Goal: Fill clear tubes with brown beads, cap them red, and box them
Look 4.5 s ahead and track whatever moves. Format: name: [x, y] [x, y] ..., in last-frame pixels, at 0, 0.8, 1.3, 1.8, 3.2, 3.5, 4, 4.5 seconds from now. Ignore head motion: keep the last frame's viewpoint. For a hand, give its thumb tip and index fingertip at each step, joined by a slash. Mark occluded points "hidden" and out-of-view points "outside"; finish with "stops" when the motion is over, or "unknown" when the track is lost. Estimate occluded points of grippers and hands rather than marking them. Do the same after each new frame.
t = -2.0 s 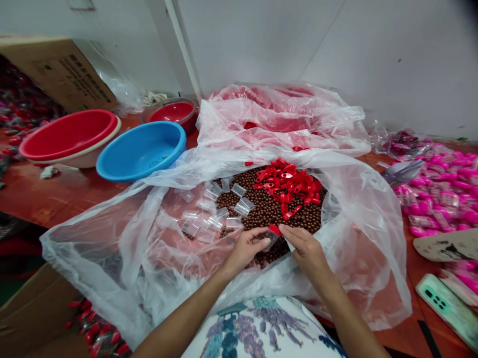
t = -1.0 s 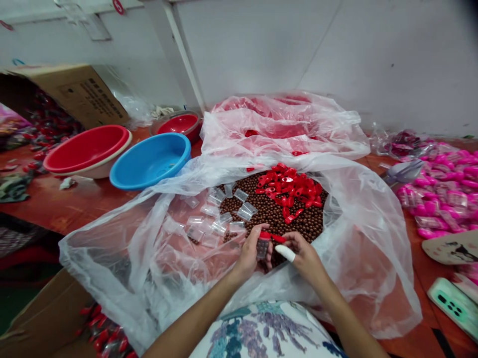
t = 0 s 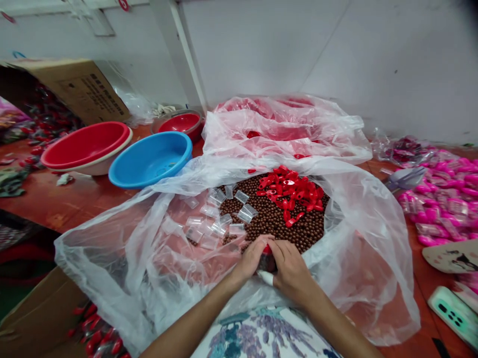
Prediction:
clear tube with brown beads: [267, 262] [251, 269] stops
red plastic cap: [267, 249] [260, 262] stops
clear tube with brown beads: [247, 213] [256, 215] [276, 234] [282, 233] [281, 236] [282, 237] [275, 246] [266, 237]
red plastic cap: hidden [287, 224] [300, 227] [302, 225] [287, 227] [287, 226] [277, 234] [267, 225]
left hand: [264, 240]/[274, 239] [257, 219]/[261, 211] [279, 238]/[279, 231] [283, 235]/[282, 230] [282, 239]/[287, 229] [283, 238]/[286, 230] [276, 225]/[287, 225] [264, 218]/[274, 214]
right hand: [274, 269]/[265, 243] [308, 227]/[295, 219] [319, 245]/[304, 226] [318, 243]/[304, 226] [304, 241]/[290, 224] [284, 248]/[288, 224] [279, 252]/[278, 230] [304, 245]/[290, 241]

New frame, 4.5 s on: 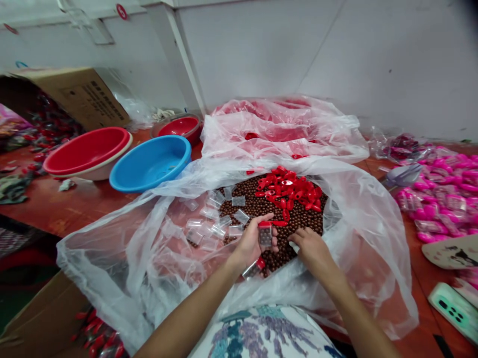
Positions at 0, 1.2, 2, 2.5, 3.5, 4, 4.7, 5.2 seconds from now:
clear tube with brown beads: [264, 237] [254, 225] [264, 232] [266, 236] [263, 234] [265, 235] [269, 241] [262, 231]
red plastic cap: [266, 225] [254, 212] [265, 220] [269, 221] [265, 222] [268, 223] [272, 228] [264, 219]
left hand: [262, 218]/[272, 214] [250, 203]/[265, 199] [260, 209]/[274, 212] [262, 208]/[279, 223] [258, 209]/[276, 216] [261, 212]/[277, 218] [269, 219]/[279, 231] [260, 211]/[273, 213]
right hand: [303, 244]/[289, 241] [298, 231]/[299, 215] [274, 228]/[275, 209] [267, 252]/[272, 212] [293, 246]/[283, 247] [291, 236]/[283, 225] [269, 256]/[270, 222] [289, 239]/[281, 236]

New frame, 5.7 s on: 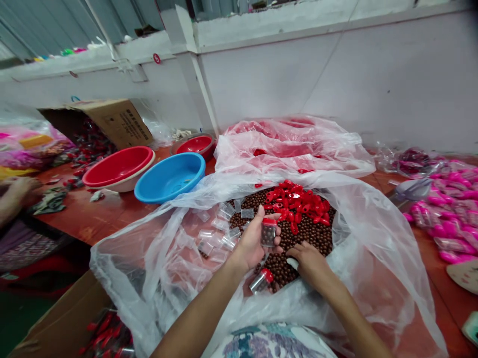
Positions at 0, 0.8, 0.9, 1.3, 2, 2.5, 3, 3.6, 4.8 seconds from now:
clear tube with brown beads: [268, 234] [277, 245] [276, 247] [274, 247] [274, 245] [277, 247] [271, 275] [262, 283] [262, 283]
red plastic cap: [270, 222] [282, 232] [281, 234] [277, 231] [277, 231] [279, 234] [270, 258] [260, 268] [260, 268]
clear tube with brown beads: [250, 229] [250, 229] [250, 229] [250, 229] [250, 229] [250, 229] [250, 229] [255, 243] [268, 238]
red plastic cap: hidden hidden hidden hidden hidden hidden hidden [289, 227] [276, 223]
left hand: [263, 208]/[281, 214] [278, 219]/[291, 234] [278, 219]/[291, 236] [273, 217]/[289, 230] [267, 216]/[285, 234] [275, 222]/[287, 240] [264, 239]/[273, 248] [255, 240]/[258, 240] [271, 240]/[270, 235]
right hand: [297, 258]/[286, 257] [290, 228]/[277, 222] [288, 229]/[276, 224] [284, 246]/[280, 224] [277, 258]/[278, 225] [281, 256]/[280, 228] [277, 285]/[269, 251] [295, 234]/[290, 222] [289, 229]/[281, 221]

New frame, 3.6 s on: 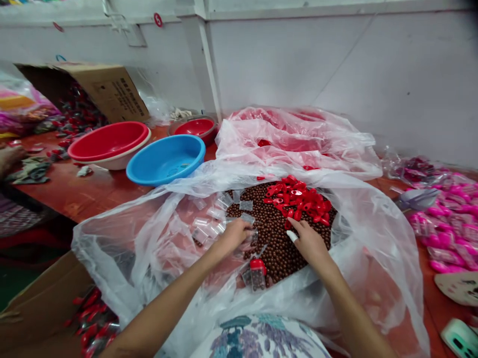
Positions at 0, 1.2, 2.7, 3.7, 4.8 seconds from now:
clear tube with brown beads: [252, 237] [266, 233] [270, 236] [275, 240] [269, 258]
red plastic cap: [288, 224] [274, 219] [285, 221] [281, 228] [269, 240]
left hand: [252, 234]/[255, 233] [270, 235]/[268, 230] [268, 243]/[270, 229] [274, 247]/[276, 234] [269, 233]/[283, 241]
right hand: [294, 231]/[289, 218] [288, 226]/[280, 217] [287, 229]/[283, 217] [285, 237]/[280, 222] [276, 267]/[272, 243]

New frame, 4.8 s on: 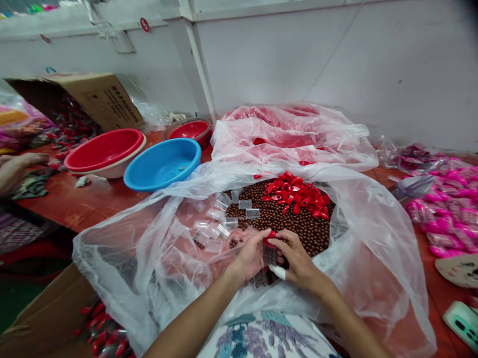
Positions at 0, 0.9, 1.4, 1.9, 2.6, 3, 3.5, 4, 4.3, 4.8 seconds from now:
clear tube with brown beads: [270, 255] [268, 275] stops
red plastic cap: [270, 237] [269, 263] stops
clear tube with brown beads: [252, 214] [252, 214] [252, 222] [265, 229] [278, 233] [287, 235] [287, 235] [285, 239] [288, 244] [284, 247]
red plastic cap: hidden hidden [297, 206] [311, 235] [308, 236] [314, 241] [315, 241] [301, 232] [308, 228] [292, 248]
left hand: [268, 230]/[282, 237] [256, 219]/[260, 214] [257, 228]/[255, 219] [269, 224]/[264, 223] [280, 228]/[275, 229] [286, 236]/[283, 232] [285, 244]/[285, 234] [286, 249]/[282, 238] [288, 254]/[284, 243] [292, 257]/[287, 247]
right hand: [276, 263]/[271, 240] [275, 282]/[267, 251] [297, 215]/[293, 212] [310, 244]/[311, 224] [309, 246]/[311, 226] [312, 240]/[315, 224] [316, 236]/[312, 224] [300, 238]/[296, 224] [307, 230]/[300, 221] [299, 232]/[296, 229]

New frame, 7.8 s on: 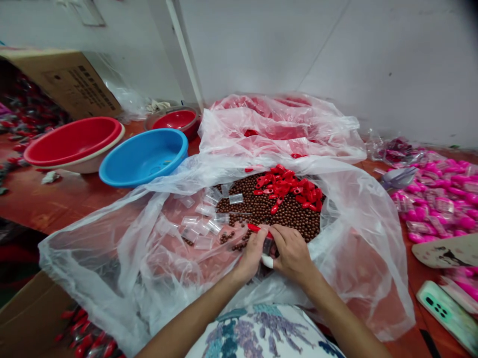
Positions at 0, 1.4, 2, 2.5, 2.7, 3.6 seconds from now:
clear tube with brown beads: [267, 246] [266, 245] [260, 246] [261, 253] [263, 256] [267, 260]
red plastic cap: [258, 230] [264, 229] [259, 232] [263, 239] [265, 242] [259, 248]
empty clear tube: [236, 199] [236, 199] [236, 199] [236, 199] [236, 199] [253, 210]
right hand: [269, 252]/[267, 228] [271, 256]/[271, 229] [275, 254]/[276, 230] [269, 260]/[266, 231] [268, 264]/[263, 240] [289, 212]/[273, 202]

